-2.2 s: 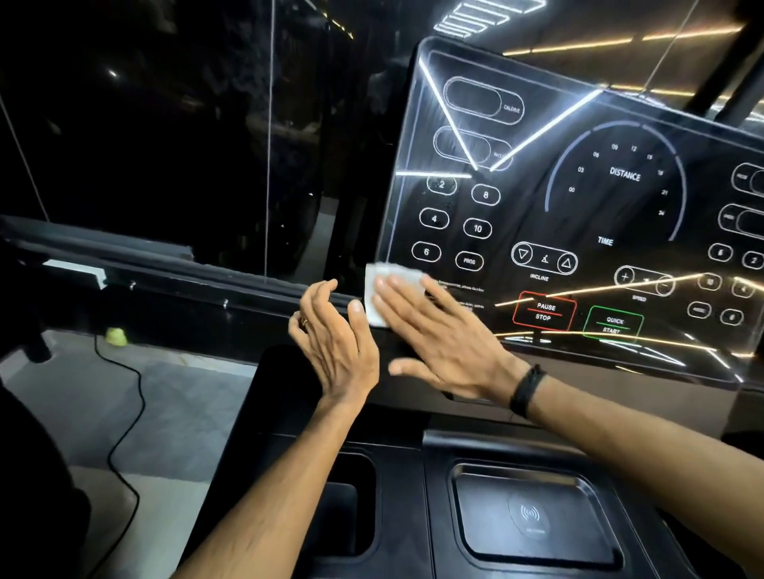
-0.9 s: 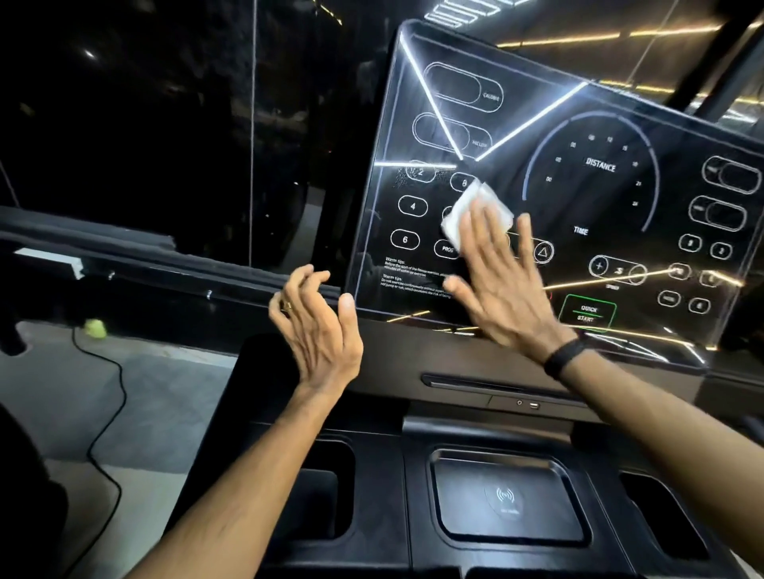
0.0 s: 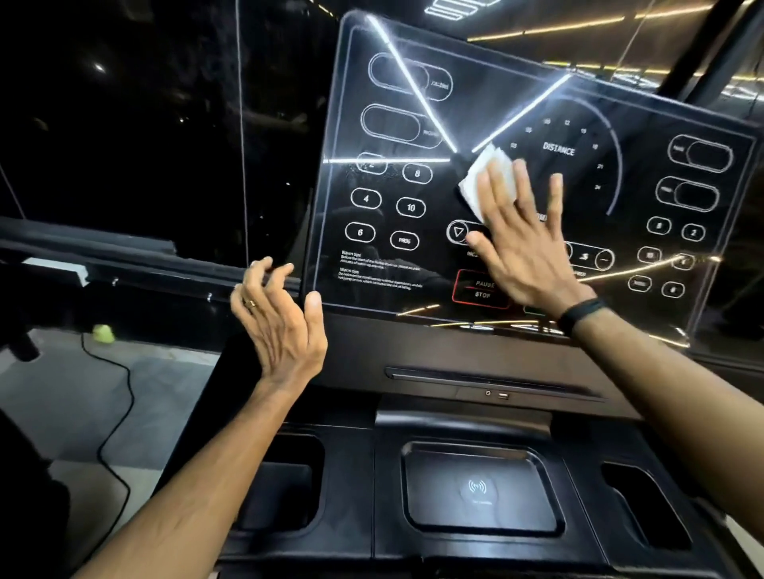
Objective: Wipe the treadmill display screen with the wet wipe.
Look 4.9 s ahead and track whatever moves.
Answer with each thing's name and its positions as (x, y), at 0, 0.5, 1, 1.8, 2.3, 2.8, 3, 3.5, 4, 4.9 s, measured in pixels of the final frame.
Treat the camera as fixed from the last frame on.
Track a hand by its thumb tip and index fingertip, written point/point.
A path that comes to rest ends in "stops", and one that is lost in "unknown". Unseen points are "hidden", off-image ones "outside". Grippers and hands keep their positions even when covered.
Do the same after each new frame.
folded white wet wipe: (489, 181) (514, 186) (536, 202) (513, 320) (543, 323) (562, 294) (597, 232) (609, 235) (605, 260) (664, 339)
left hand: (309, 293)/(285, 269) (414, 306)/(392, 275) (476, 324)/(452, 297) (492, 326)/(464, 296) (531, 327)/(510, 294) (529, 367)/(504, 371) (526, 368)/(502, 370) (525, 368)/(502, 370) (526, 369)/(502, 371) (550, 380)/(524, 382)
right hand: (470, 228)/(491, 173) (498, 247)/(505, 188) (531, 250)/(534, 190) (524, 372)/(511, 312) (550, 358)/(543, 300) (563, 341)/(559, 288) (574, 283)/(593, 232) (573, 301)/(591, 253) (574, 312)/(595, 264) (619, 361)/(650, 338)

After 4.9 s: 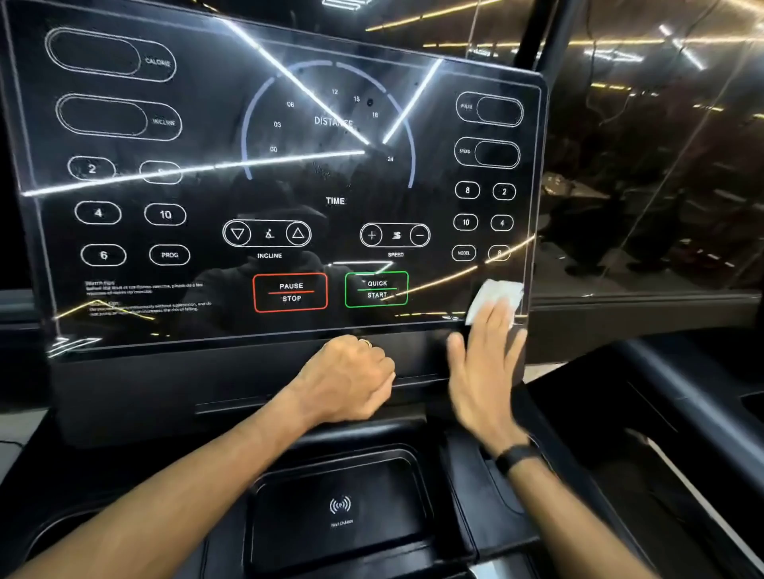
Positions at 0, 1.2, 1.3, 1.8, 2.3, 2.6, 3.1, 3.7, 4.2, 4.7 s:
folded white wet wipe: (494, 306) (416, 206) (405, 228) (410, 226) (428, 252) (459, 234) (482, 235) (508, 212) (521, 241) (517, 256)
left hand: (391, 373)/(368, 380) (394, 371)/(376, 373) (392, 369)/(373, 373) (393, 370)/(372, 375) (394, 367)/(376, 370) (396, 370)/(383, 365) (397, 371)/(385, 363) (397, 374)/(389, 357) (434, 376)/(422, 360) (464, 374)/(448, 356)
right hand: (452, 339)/(489, 305) (397, 257)/(411, 212) (388, 282)/(400, 236) (387, 299)/(400, 254) (403, 304)/(421, 260) (437, 266)/(455, 227) (453, 273)/(475, 233) (480, 247)/(505, 209) (491, 274)/(515, 231) (493, 301)/(508, 255)

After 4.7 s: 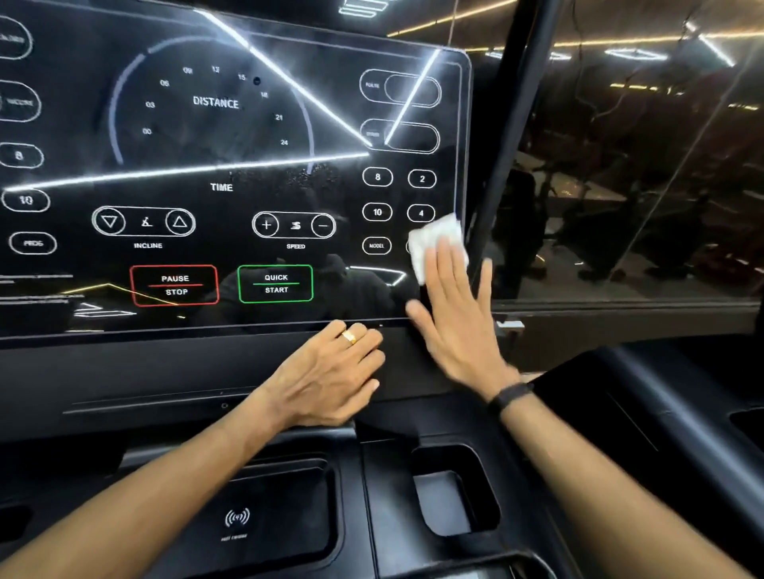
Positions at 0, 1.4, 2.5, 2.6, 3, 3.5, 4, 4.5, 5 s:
folded white wet wipe: (437, 248) (436, 52) (403, 146) (380, 235) (398, 48) (358, 193) (302, 246) (297, 115) (275, 38)
left hand: (376, 377)/(365, 357) (342, 208)/(332, 155) (327, 201)/(316, 136) (318, 208)/(310, 145) (315, 183)/(302, 122) (313, 193)/(298, 131) (256, 201)/(235, 135) (235, 201)/(209, 129) (194, 187)/(153, 107)
right hand: (408, 298)/(432, 248) (399, 93)/(429, 49) (369, 229)/(390, 165) (363, 303)/(370, 233) (359, 100)/(393, 37) (348, 237)/(356, 167) (310, 321)/(294, 247) (285, 215)/(285, 132) (269, 101)/(275, 19)

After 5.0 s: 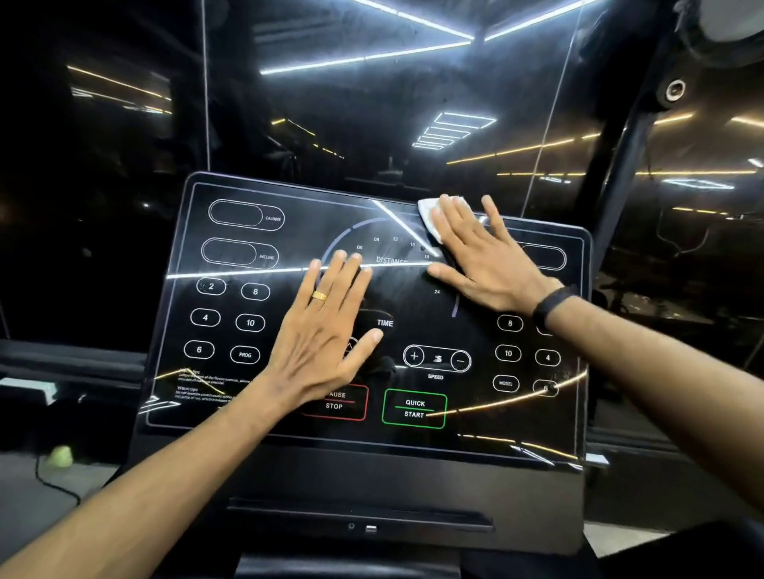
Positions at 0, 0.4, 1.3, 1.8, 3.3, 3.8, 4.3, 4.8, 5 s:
folded white wet wipe: (444, 220) (410, 299) (478, 318) (467, 239) (356, 315) (359, 326) (348, 299) (371, 204) (316, 294)
left hand: (375, 325)/(357, 266) (361, 275)/(344, 219) (453, 236)/(423, 197) (389, 202)/(366, 198) (359, 206)/(346, 188) (365, 215)/(344, 192) (356, 204)/(347, 189) (315, 198)/(303, 182) (320, 201)/(301, 183)
right hand: (433, 261)/(443, 206) (418, 354)/(407, 296) (485, 350)/(485, 293) (452, 281)/(463, 237) (370, 374)/(356, 311) (378, 377)/(358, 320) (368, 324)/(357, 270) (362, 245)/(375, 201) (313, 362)/(311, 293)

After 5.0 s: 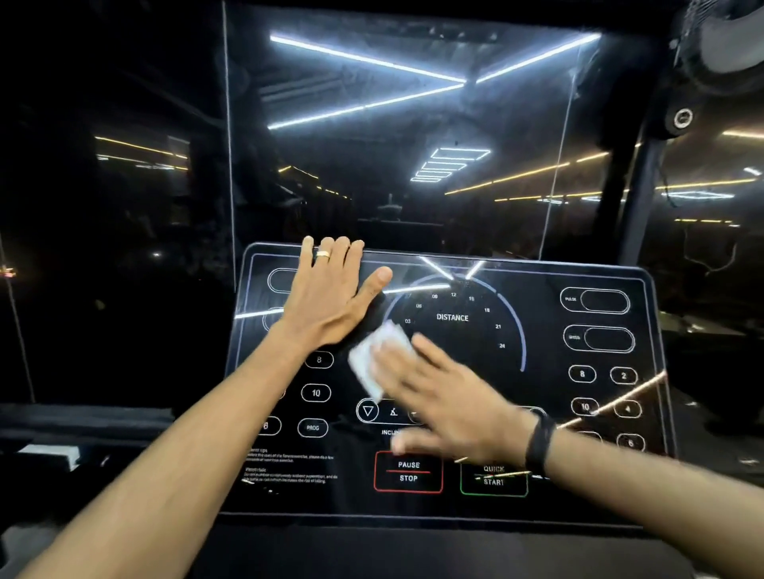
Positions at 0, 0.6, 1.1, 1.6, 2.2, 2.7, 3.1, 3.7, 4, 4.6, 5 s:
folded white wet wipe: (381, 358) (373, 340) (381, 283) (383, 260) (327, 333) (306, 357) (310, 278) (272, 373) (279, 259) (246, 344) (240, 308)
left hand: (386, 268)/(353, 245) (368, 266)/(353, 245) (365, 263)/(353, 244) (327, 254)/(315, 241) (248, 294)/(235, 267) (243, 333)/(228, 297) (246, 335)/(226, 299) (246, 338)/(229, 302) (238, 337)/(225, 303) (223, 338)/(201, 302) (220, 336)/(200, 303)
right hand: (385, 432)/(375, 358) (384, 401)/(373, 334) (385, 326)/(385, 269) (382, 302)/(386, 250) (328, 395)/(322, 326) (323, 433)/(303, 362) (303, 368)/(298, 301) (283, 432)/(261, 363) (268, 319)/(275, 259) (253, 422)/(233, 357) (240, 368)/(235, 306)

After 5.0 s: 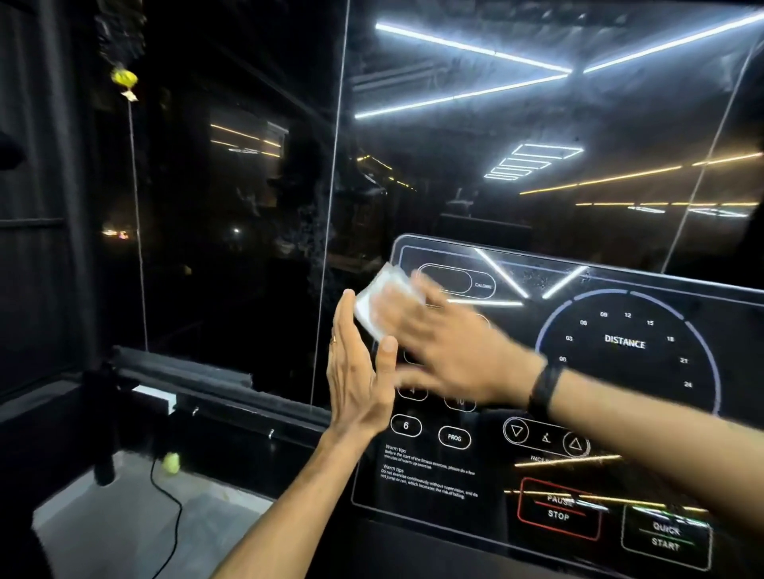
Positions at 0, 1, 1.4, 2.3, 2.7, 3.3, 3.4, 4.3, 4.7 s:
folded white wet wipe: (389, 301) (419, 374) (432, 343) (393, 300) (379, 444) (559, 355) (538, 441) outside outside
left hand: (385, 330)/(351, 291) (393, 336)/(364, 296) (388, 336)/(366, 301) (349, 334)/(338, 312) (333, 372)/(331, 348) (467, 399)/(456, 380) (510, 411)/(499, 390) (706, 459)/(681, 469) (682, 456)/(657, 473)
right hand: (387, 363)/(382, 298) (424, 456)/(408, 377) (432, 410)/(431, 341) (391, 372)/(386, 309) (383, 522)/(369, 449) (528, 432)/(546, 372) (526, 521)/(530, 445) outside outside

